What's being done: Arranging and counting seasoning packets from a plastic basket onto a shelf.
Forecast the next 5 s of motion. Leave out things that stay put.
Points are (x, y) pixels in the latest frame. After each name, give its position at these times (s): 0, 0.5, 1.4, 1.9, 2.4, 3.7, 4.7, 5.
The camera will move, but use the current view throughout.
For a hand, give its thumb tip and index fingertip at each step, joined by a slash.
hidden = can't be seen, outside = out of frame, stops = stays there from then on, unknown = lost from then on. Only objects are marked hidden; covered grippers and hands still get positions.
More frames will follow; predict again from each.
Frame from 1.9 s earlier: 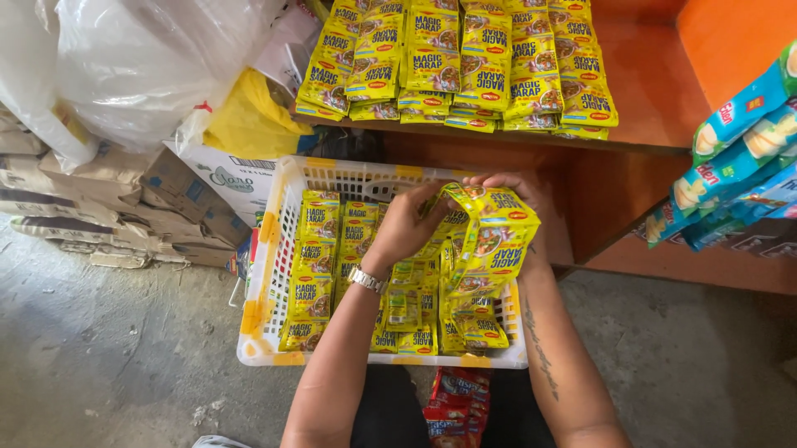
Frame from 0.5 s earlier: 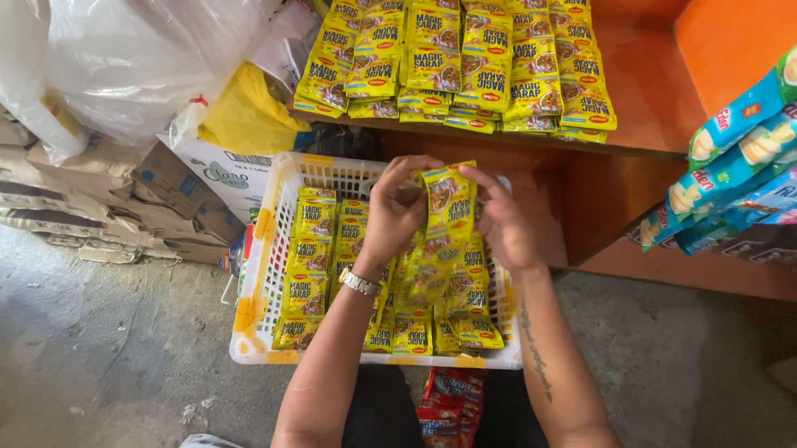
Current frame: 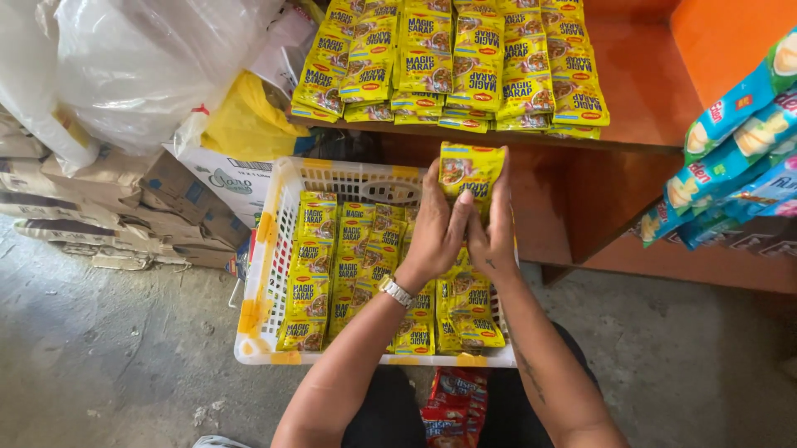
yellow Magic Sarap sachet strip: (471, 184) (445, 184) outside (358, 21) (353, 18) (360, 27) stops
yellow Magic Sarap sachet strip: hidden hidden hidden hidden hidden (431, 277) (437, 229) (453, 221)
left hand: (468, 196)/(443, 155) (437, 193)/(414, 159) (318, 57)/(306, 34) (330, 66)/(319, 46) (373, 88)/(322, 50) (422, 241)/(408, 235) (428, 195)/(419, 183) (452, 212)/(454, 178)
right hand: (468, 197)/(511, 150) (436, 248)/(457, 202) outside (370, 20)/outside (369, 16)/(373, 2) (450, 234)/(445, 227) (435, 237)/(447, 198) (456, 224)/(506, 171)

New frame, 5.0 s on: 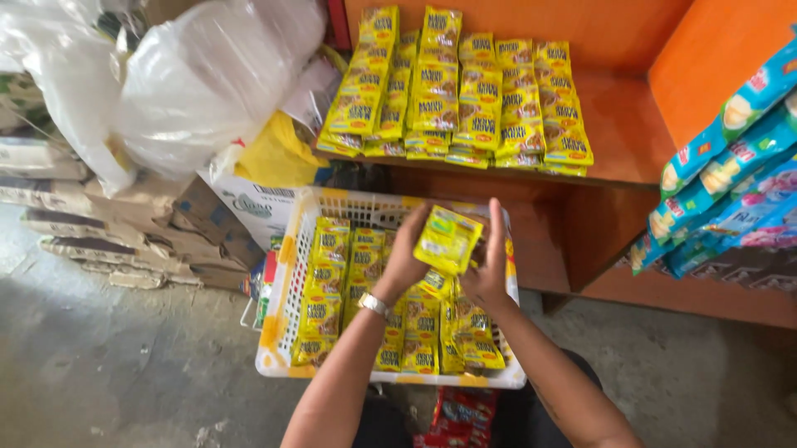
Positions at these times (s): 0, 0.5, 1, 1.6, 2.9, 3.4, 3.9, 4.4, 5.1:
yellow Magic Sarap sachet strip: (446, 246) (430, 121) (413, 87) (399, 86) (396, 85) (393, 83) (396, 100) stops
yellow Magic Sarap sachet strip: (474, 321) (474, 321) (474, 321) (474, 321) (474, 321) (474, 321) (474, 321) (474, 321) (473, 303)
left hand: (445, 238)/(446, 208) (406, 188)/(393, 168) (409, 136)/(391, 115) (380, 134)/(361, 107) (369, 129)/(350, 105) (387, 126)/(364, 100) (394, 173)/(378, 148) (450, 266)/(450, 261) (475, 297)/(460, 297)
right hand: (447, 248)/(492, 202) (455, 76)/(493, 39) (409, 84)/(423, 46) (389, 80)/(408, 57) (410, 87)/(414, 57) (412, 103)/(429, 73) (416, 109)/(432, 92) (446, 256)/(441, 251) (470, 272)/(468, 269)

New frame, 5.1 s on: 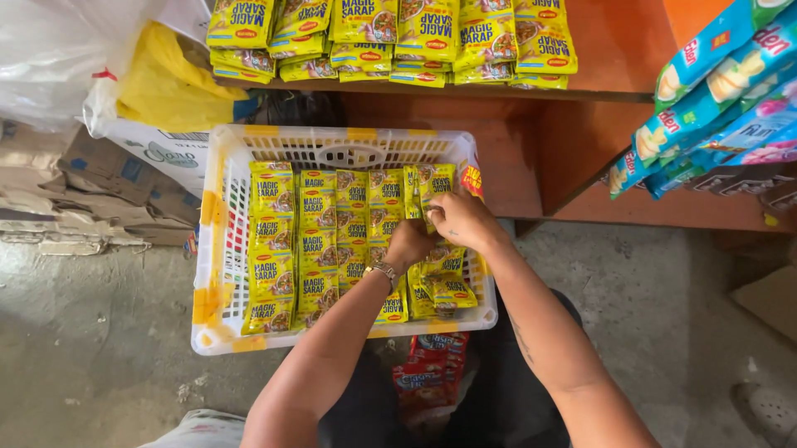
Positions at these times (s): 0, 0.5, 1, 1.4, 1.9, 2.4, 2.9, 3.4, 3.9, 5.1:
yellow Magic Sarap sachet strip: (441, 243) (402, 211) (413, 207) (386, 211) (398, 225) (407, 228) (391, 219) (386, 196) (412, 185) (423, 188)
left hand: (443, 235)/(428, 235) (314, 147)/(358, 142) (421, 219)/(407, 169) (357, 163)/(358, 152) (383, 182)/(382, 173) (349, 163)/(363, 172) (378, 173)/(381, 160) (384, 181)/(351, 150) (406, 184)/(384, 167) (404, 186)/(389, 167)
right hand: (434, 212)/(431, 208) (392, 222)/(383, 213) (408, 178)/(402, 163) (389, 229)/(378, 200) (406, 188)/(400, 168) (403, 203)/(391, 176) (404, 191)/(400, 169) (399, 181)/(395, 163) (437, 156)/(433, 143) (435, 163)/(430, 151)

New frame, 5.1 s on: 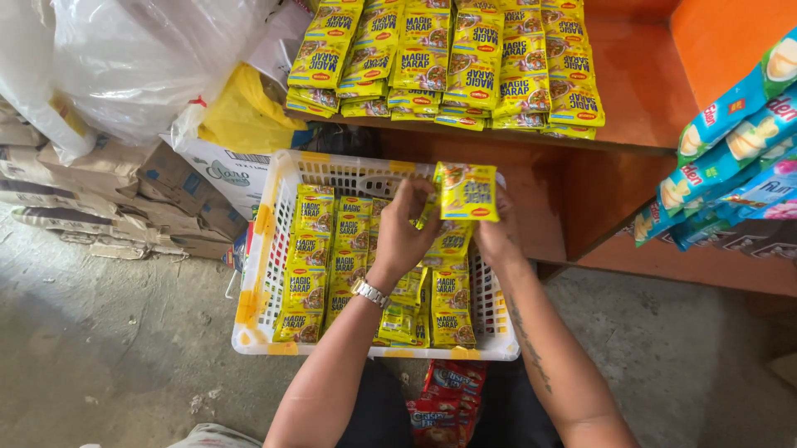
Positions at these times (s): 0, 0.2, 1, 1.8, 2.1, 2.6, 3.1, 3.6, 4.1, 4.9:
yellow Magic Sarap sachet strip: (461, 214) (454, 209) (454, 235) (442, 241) (445, 232) (452, 234) (447, 234) (447, 213) (442, 201) (467, 227)
left hand: (443, 210)/(431, 192) (433, 207)/(420, 178) (423, 213)/(436, 183) (426, 214)/(434, 188) (429, 216)/(433, 183) (423, 213)/(429, 188) (417, 211)/(445, 192) (431, 198)/(416, 177) (437, 195)/(432, 173) (442, 216)/(439, 188)
right hand: (471, 193)/(467, 183) (458, 201)/(455, 185) (463, 199)/(456, 184) (455, 212)/(449, 188) (466, 202)/(460, 185) (475, 202)/(470, 180) (465, 206)/(452, 178) (455, 200)/(465, 164) (432, 232)/(466, 167) (473, 201)/(469, 165)

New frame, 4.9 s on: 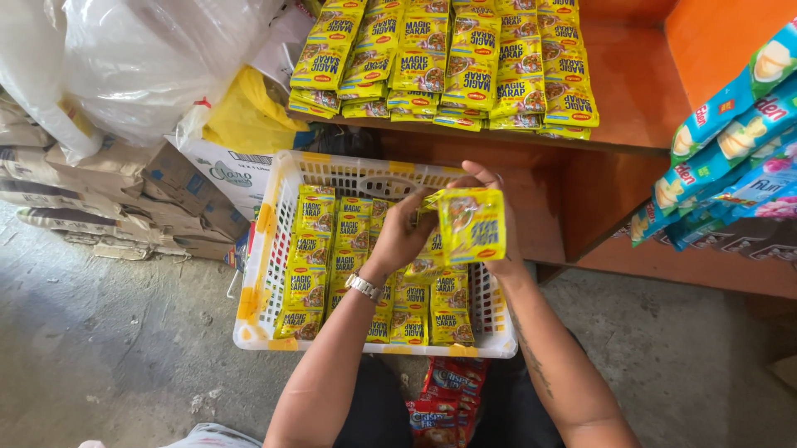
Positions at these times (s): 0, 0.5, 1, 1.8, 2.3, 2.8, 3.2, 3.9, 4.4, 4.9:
yellow Magic Sarap sachet strip: (464, 227) (455, 239) (477, 224) (502, 222) (493, 229) (467, 243) (471, 236) (424, 230) (453, 210) (448, 115)
left hand: (440, 216)/(437, 189) (438, 219)/(440, 177) (444, 231)/(442, 217) (410, 211)/(403, 195) (401, 204)/(390, 204) (397, 202)/(394, 189) (390, 191)/(396, 185) (410, 194)/(417, 187) (441, 215)/(419, 176) (442, 225)/(409, 165)
right hand: (470, 201)/(466, 166) (452, 214)/(446, 193) (503, 215)/(486, 202) (516, 198)/(487, 183) (503, 206)/(477, 192) (456, 226)/(443, 206) (470, 209)/(465, 196) (419, 254)/(423, 214) (457, 231)/(464, 206) (462, 97)/(484, 39)

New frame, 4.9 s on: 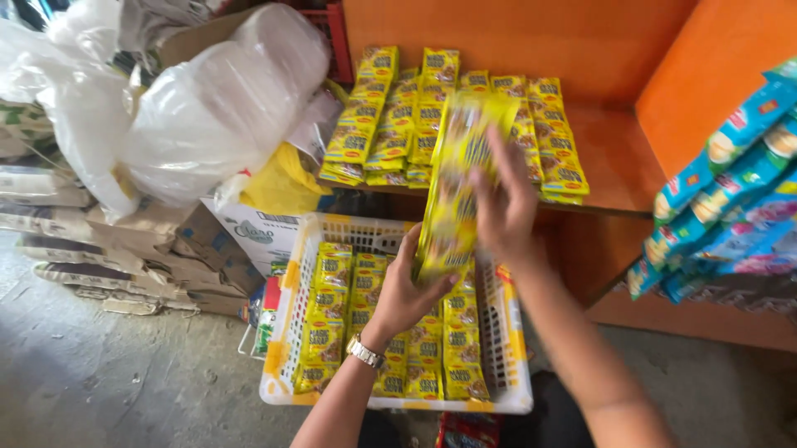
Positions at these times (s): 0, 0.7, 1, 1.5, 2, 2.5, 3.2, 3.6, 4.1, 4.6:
yellow Magic Sarap sachet strip: (463, 184) (412, 93) (403, 104) (402, 117) (390, 163) stops
yellow Magic Sarap sachet strip: (462, 331) (462, 331) (462, 331) (462, 331) (462, 331) (466, 332) (459, 283) (467, 279) (472, 281) (462, 294)
left hand: (458, 277)/(427, 224) (396, 168)/(383, 134) (423, 161)/(399, 118) (426, 171)/(411, 138) (434, 186)/(415, 158) (455, 303)/(452, 304) (434, 259)/(435, 255) (451, 256)/(447, 252) (454, 263)/(457, 264) (446, 257)/(451, 250)
right hand: (476, 171)/(492, 129) (406, 64)/(420, 27) (403, 75)/(418, 46) (396, 98)/(416, 73) (409, 137)/(418, 108) (463, 315)/(456, 296) (481, 283)/(491, 255) (496, 278)/(467, 267) (489, 275)/(483, 250) (473, 288)/(465, 264)

